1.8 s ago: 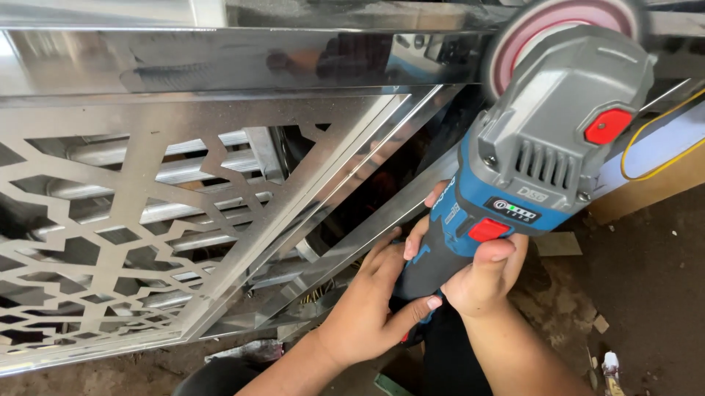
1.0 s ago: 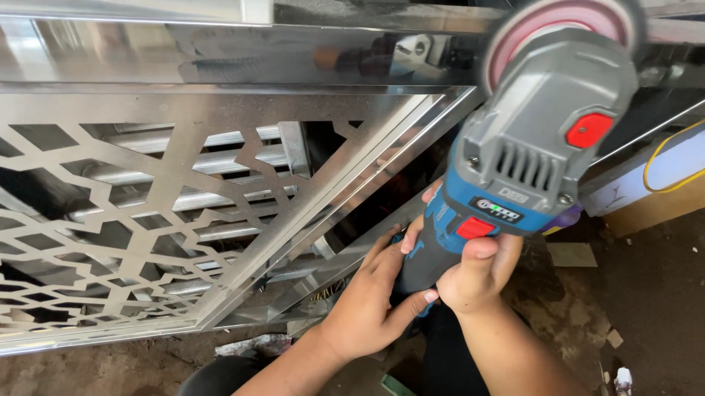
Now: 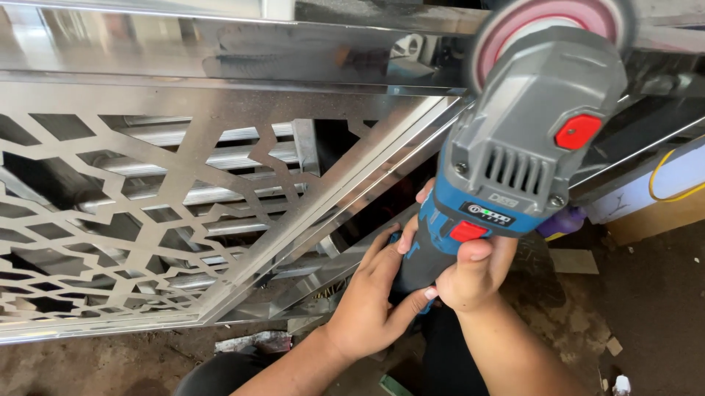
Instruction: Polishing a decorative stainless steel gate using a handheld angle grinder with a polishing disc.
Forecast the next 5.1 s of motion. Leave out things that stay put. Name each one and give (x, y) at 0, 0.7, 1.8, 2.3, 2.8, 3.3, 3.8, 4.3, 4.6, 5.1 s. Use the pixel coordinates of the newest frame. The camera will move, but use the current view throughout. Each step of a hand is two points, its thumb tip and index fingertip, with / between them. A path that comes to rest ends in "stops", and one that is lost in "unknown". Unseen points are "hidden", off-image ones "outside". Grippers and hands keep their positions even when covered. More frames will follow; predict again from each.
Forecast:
blue and gray cordless angle grinder: (501, 183) (499, 180) (488, 178) (427, 186) (582, 185) (622, 169) (594, 172) (566, 175) (577, 173) (552, 179)
left hand: (432, 293)/(417, 243) (430, 291)/(415, 240) (417, 291)/(404, 239) (400, 295)/(387, 235) (468, 300)/(457, 240) (487, 338)/(472, 230) (471, 323)/(466, 227) (464, 321)/(454, 227) (466, 319)/(460, 228) (468, 324)/(454, 228)
right hand: (479, 251)/(478, 166) (476, 248)/(479, 164) (459, 249)/(457, 162) (401, 257)/(383, 213) (551, 255)/(520, 176) (605, 232)/(532, 184) (579, 235)/(545, 169) (549, 235)/(535, 159) (558, 233)/(534, 167) (535, 236)/(526, 168)

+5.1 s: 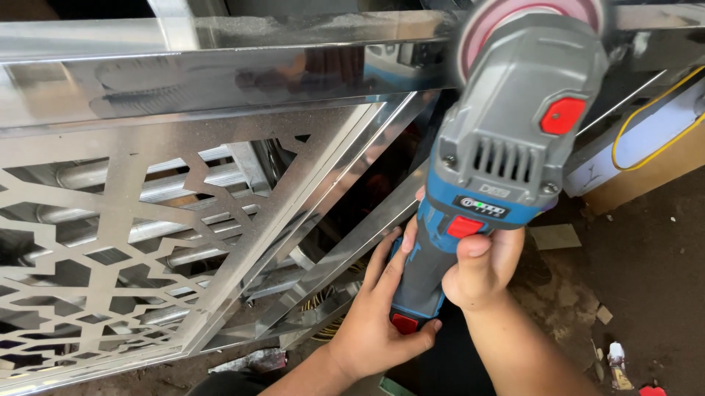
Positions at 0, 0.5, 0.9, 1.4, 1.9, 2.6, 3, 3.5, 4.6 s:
blue and gray cordless angle grinder: (491, 175) (495, 234) (573, 198) (571, 169) (546, 168) (541, 168) (520, 174) (530, 172) (515, 176)
left hand: (436, 328)/(411, 232) (433, 315)/(410, 253) (433, 338)/(427, 256) (450, 348)/(415, 241) (448, 339)/(412, 241) (445, 340)/(418, 247) (443, 340)/(412, 251) (447, 331)/(421, 249) (438, 320)/(417, 251)
right hand: (468, 241)/(461, 169) (463, 295)/(456, 216) (552, 261)/(479, 200) (553, 229)/(499, 185) (531, 232)/(497, 176) (526, 228)/(476, 181) (507, 240)/(473, 173) (516, 232)/(478, 177) (503, 237)/(471, 181)

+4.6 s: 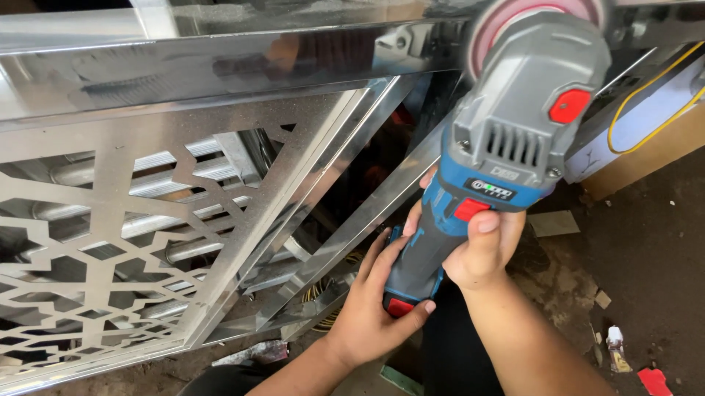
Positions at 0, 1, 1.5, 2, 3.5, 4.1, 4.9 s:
blue and gray cordless angle grinder: (500, 160) (483, 164) (507, 157) (515, 150) (511, 155) (509, 160) (405, 190)
left hand: (428, 305)/(407, 238) (429, 295)/(406, 232) (433, 294)/(411, 232) (433, 292)/(409, 229) (435, 294)/(410, 233) (432, 297)/(409, 238) (398, 308)/(366, 254)
right hand: (484, 218)/(456, 165) (474, 222)/(440, 168) (497, 215)/(464, 154) (508, 210)/(468, 151) (503, 216)/(479, 145) (492, 223)/(463, 162) (388, 256)/(374, 208)

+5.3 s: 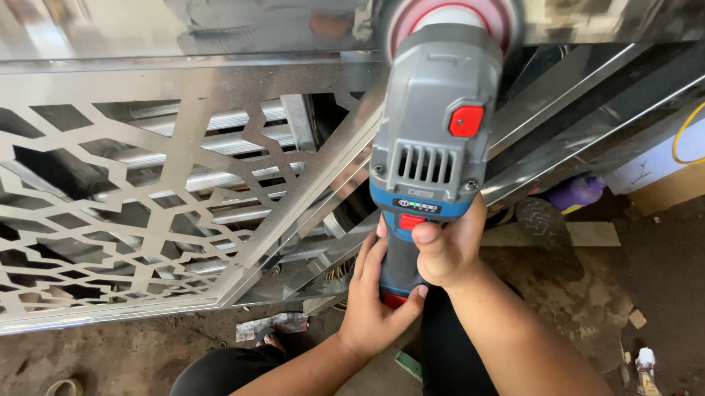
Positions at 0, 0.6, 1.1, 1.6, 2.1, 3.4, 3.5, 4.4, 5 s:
blue and gray cordless angle grinder: (423, 174) (454, 164) (407, 172) (426, 167) (418, 165) (419, 156) (438, 154) (518, 169) (498, 170)
left hand: (420, 289)/(391, 232) (420, 289)/(395, 231) (405, 288)/(373, 234) (398, 291)/(371, 234) (390, 293)/(364, 233) (400, 293)/(371, 234) (402, 293)/(376, 233) (440, 283)/(422, 233) (436, 282)/(416, 231)
right hand: (417, 229)/(397, 212) (435, 222)/(416, 169) (395, 233)/(375, 197) (400, 228)/(383, 173) (382, 228)/(365, 182) (385, 224)/(372, 177) (406, 220)/(400, 158) (511, 227)/(484, 148) (495, 224)/(461, 160)

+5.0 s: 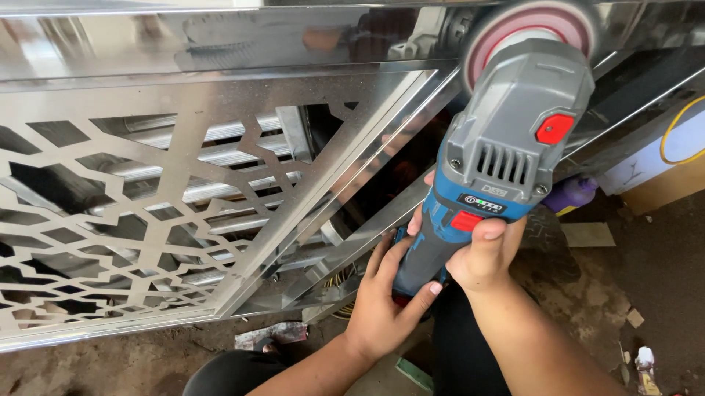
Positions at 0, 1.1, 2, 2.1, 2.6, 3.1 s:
blue and gray cordless angle grinder: (491, 176) (481, 181) (423, 185) (411, 186) (384, 192) (459, 182)
left hand: (435, 288)/(413, 237) (428, 286)/(405, 237) (414, 286)/(386, 241) (412, 285)/(386, 243) (405, 283)/(379, 242) (427, 284)/(402, 239)
right hand: (490, 230)/(455, 167) (484, 231)/(446, 165) (430, 240)/(388, 223) (422, 241)/(386, 224) (404, 242)/(393, 179) (466, 236)/(416, 190)

